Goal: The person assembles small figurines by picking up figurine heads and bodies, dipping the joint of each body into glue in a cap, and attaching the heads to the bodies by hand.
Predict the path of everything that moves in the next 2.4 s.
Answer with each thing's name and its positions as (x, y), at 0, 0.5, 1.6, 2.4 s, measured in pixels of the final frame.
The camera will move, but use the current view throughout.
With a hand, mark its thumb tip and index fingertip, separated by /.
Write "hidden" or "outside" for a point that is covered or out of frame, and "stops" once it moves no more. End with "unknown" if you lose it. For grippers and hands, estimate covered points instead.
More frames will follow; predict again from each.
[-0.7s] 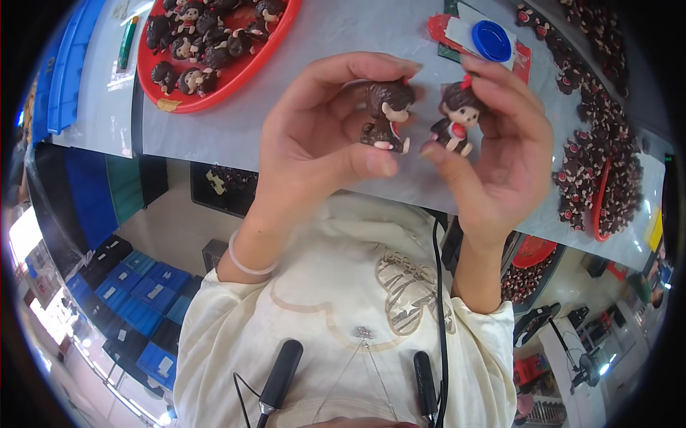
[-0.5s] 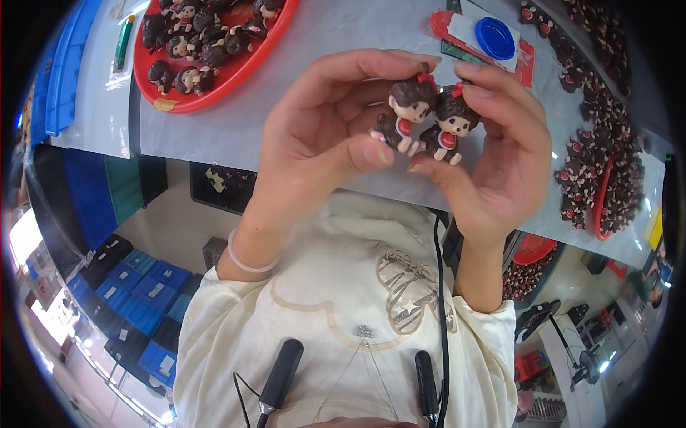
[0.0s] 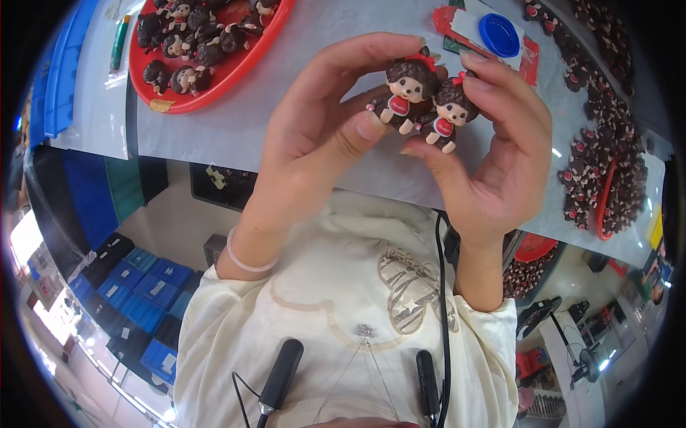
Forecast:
brown monkey figurine with red bow: (404, 94) (405, 89) (407, 89) (378, 101)
brown monkey figurine with red bow: (449, 112) (448, 111) hidden (408, 123)
left hand: (390, 122)/(384, 33) (392, 117)/(392, 30) (398, 119)/(394, 31) (433, 151)/(415, 68)

